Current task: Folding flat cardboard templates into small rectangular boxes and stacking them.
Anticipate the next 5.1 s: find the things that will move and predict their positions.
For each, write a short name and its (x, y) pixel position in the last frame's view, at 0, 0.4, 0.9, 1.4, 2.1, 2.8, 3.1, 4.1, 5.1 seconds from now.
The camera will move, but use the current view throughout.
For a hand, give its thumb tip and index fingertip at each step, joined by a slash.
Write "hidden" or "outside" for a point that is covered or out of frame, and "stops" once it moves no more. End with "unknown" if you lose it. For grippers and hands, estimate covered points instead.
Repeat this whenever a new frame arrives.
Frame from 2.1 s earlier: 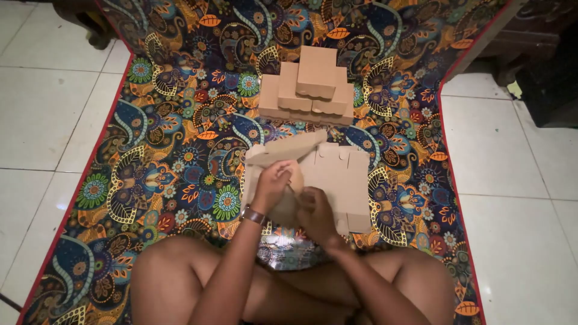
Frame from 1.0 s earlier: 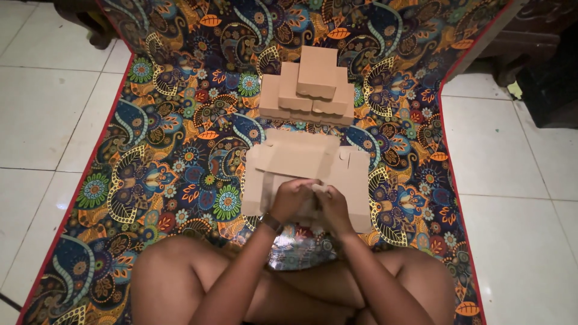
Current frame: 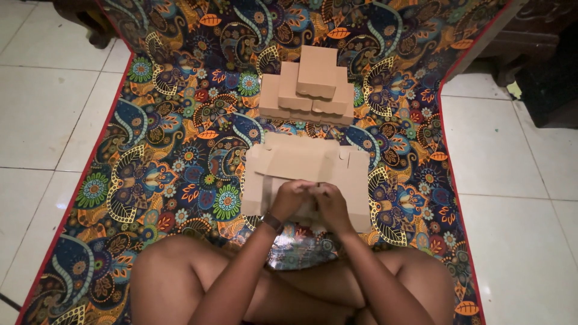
small brown cardboard box: (294, 178) (299, 179) (304, 181) (304, 182) (317, 182) (323, 186) stops
left hand: (311, 193)/(316, 184) (314, 194)/(320, 185) (312, 195)/(313, 186) (269, 161)/(267, 154) (305, 169)/(310, 167) (315, 174)/(315, 175) (320, 176)/(320, 179) (321, 178)/(320, 180) (324, 179)/(323, 180)
right hand: (312, 190)/(310, 195) (311, 187)/(317, 184) (317, 191)/(319, 189) (326, 194)/(329, 184) (328, 175)/(319, 181) (324, 183)/(325, 187) (322, 182)/(321, 187) (324, 184)/(323, 184) (322, 183)/(329, 184)

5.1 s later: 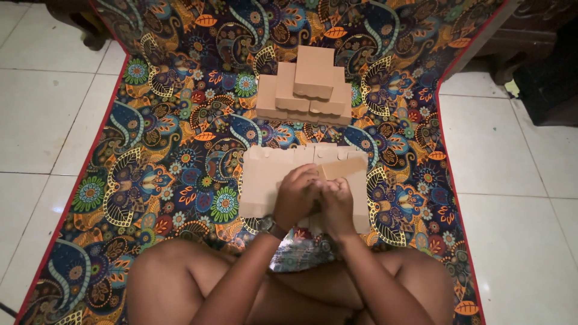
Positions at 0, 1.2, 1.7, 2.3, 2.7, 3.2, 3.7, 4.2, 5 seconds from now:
small brown cardboard box: (322, 183) (303, 186) (301, 187) (295, 181) stops
left hand: (322, 180)/(322, 180) (274, 154)/(276, 150) (282, 159)/(263, 147) (313, 181)/(308, 174) (323, 181)/(323, 176) (321, 182)/(321, 175) (320, 179)/(321, 171) (318, 180)/(318, 176) (274, 164)/(268, 156)
right hand: (321, 183)/(327, 185) (344, 174)/(346, 167) (335, 177)/(334, 178) (332, 176)/(329, 177) (324, 180)/(328, 178) (324, 181)/(326, 179) (329, 181)/(327, 178) (315, 191)/(328, 168) (342, 190)/(341, 190)

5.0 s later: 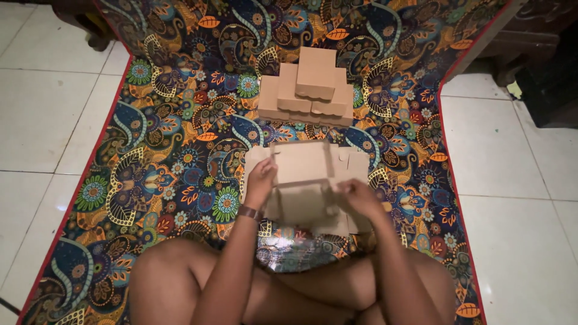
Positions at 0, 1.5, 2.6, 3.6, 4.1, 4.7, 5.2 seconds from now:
small brown cardboard box: (302, 182) (300, 184) (306, 183) (305, 186) (296, 172) (289, 173) (214, 121)
left hand: (277, 166)/(270, 158) (272, 163)/(271, 161) (276, 183)/(286, 168) (279, 199)/(277, 184) (281, 177)/(261, 158) (281, 182)/(273, 158) (204, 133)/(194, 134)
right hand: (344, 192)/(343, 192) (327, 178)/(337, 186) (334, 180)/(328, 172) (327, 193)/(322, 191) (318, 185)/(323, 185) (319, 180)/(322, 169) (316, 187)/(327, 172)

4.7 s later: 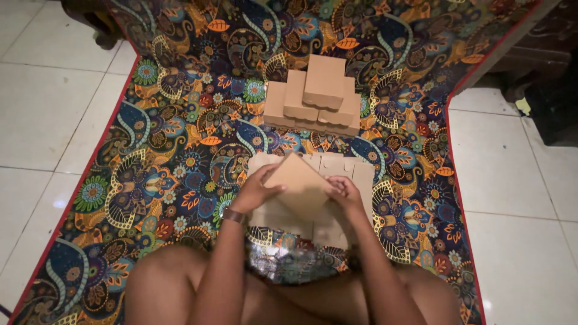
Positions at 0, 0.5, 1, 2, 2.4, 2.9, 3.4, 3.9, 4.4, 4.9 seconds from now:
small brown cardboard box: (297, 184) (221, 129) (230, 128) (232, 137) stops
cardboard box template: hidden hidden hidden hidden (314, 208) (312, 206) (327, 204) (337, 194) (315, 193) (317, 191)
left hand: (287, 190)/(279, 165) (210, 136)/(200, 137) (218, 132)/(210, 135) (265, 194)/(249, 188) (288, 243)/(286, 225) (309, 241)/(309, 228) (340, 274)/(346, 248) (295, 205)/(306, 202) (275, 213)/(278, 199) (301, 224)/(302, 211)
right hand: (325, 190)/(328, 179) (321, 196)/(333, 181) (319, 190)/(333, 179) (359, 211)/(374, 210) (337, 256)/(333, 234) (342, 233)/(340, 224) (383, 203)/(383, 204) (309, 228)/(301, 212) (345, 229)/(350, 224) (330, 229)/(326, 219)

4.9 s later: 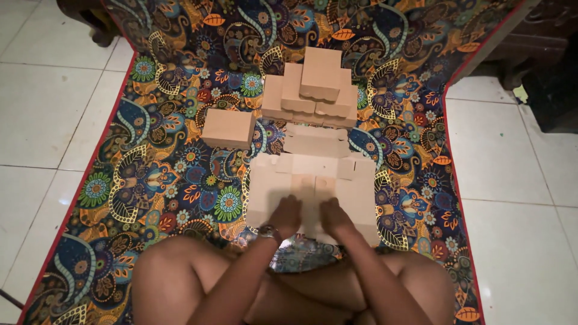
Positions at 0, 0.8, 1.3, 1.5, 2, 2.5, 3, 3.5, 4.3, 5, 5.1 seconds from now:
cardboard box template: (314, 182) (315, 185) (316, 186) (317, 187) (316, 185) (318, 186) (316, 185) (320, 208) (315, 208) (311, 205) (315, 212)
left hand: (298, 215)/(300, 202) (318, 228)/(317, 206) (316, 229)/(316, 206) (299, 213)/(304, 201) (301, 224)/(301, 193) (303, 223)/(300, 201) (302, 235)/(298, 222) (285, 237)/(288, 234) (306, 211)/(301, 198) (299, 203)/(293, 205) (297, 210)/(291, 215)
right hand: (328, 219)/(324, 209) (338, 209)/(337, 201) (331, 234)/(335, 233) (323, 226)/(322, 224) (309, 229)/(318, 207) (311, 228)/(314, 209) (325, 217)/(320, 209) (350, 213)/(354, 215) (329, 216)/(329, 216) (336, 208)/(334, 210) (350, 225)/(342, 211)

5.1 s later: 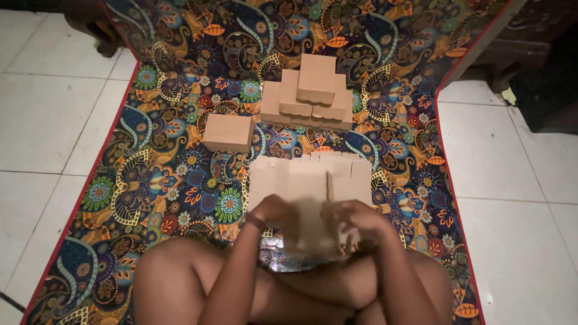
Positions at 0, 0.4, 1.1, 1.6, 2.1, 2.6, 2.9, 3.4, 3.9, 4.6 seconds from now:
cardboard box template: (309, 208) (308, 225) (307, 229) (305, 231) (301, 226) (309, 197) (308, 199) (306, 187) (305, 188) (310, 187)
left hand: (291, 206)/(286, 211) (283, 196)/(279, 189) (288, 201)/(291, 192) (287, 200)/(261, 172) (299, 199)/(287, 179) (283, 171)/(269, 146) (300, 252)/(306, 239) (296, 236)/(295, 235) (293, 217)/(299, 211) (299, 232)/(290, 213)
right hand: (343, 218)/(335, 206) (333, 203)/(328, 196) (327, 203)/(320, 195) (326, 203)/(325, 175) (315, 200)/(318, 181) (345, 170)/(369, 157) (310, 253)/(305, 244) (316, 240)/(319, 240) (324, 211)/(322, 212) (325, 231)/(317, 218)

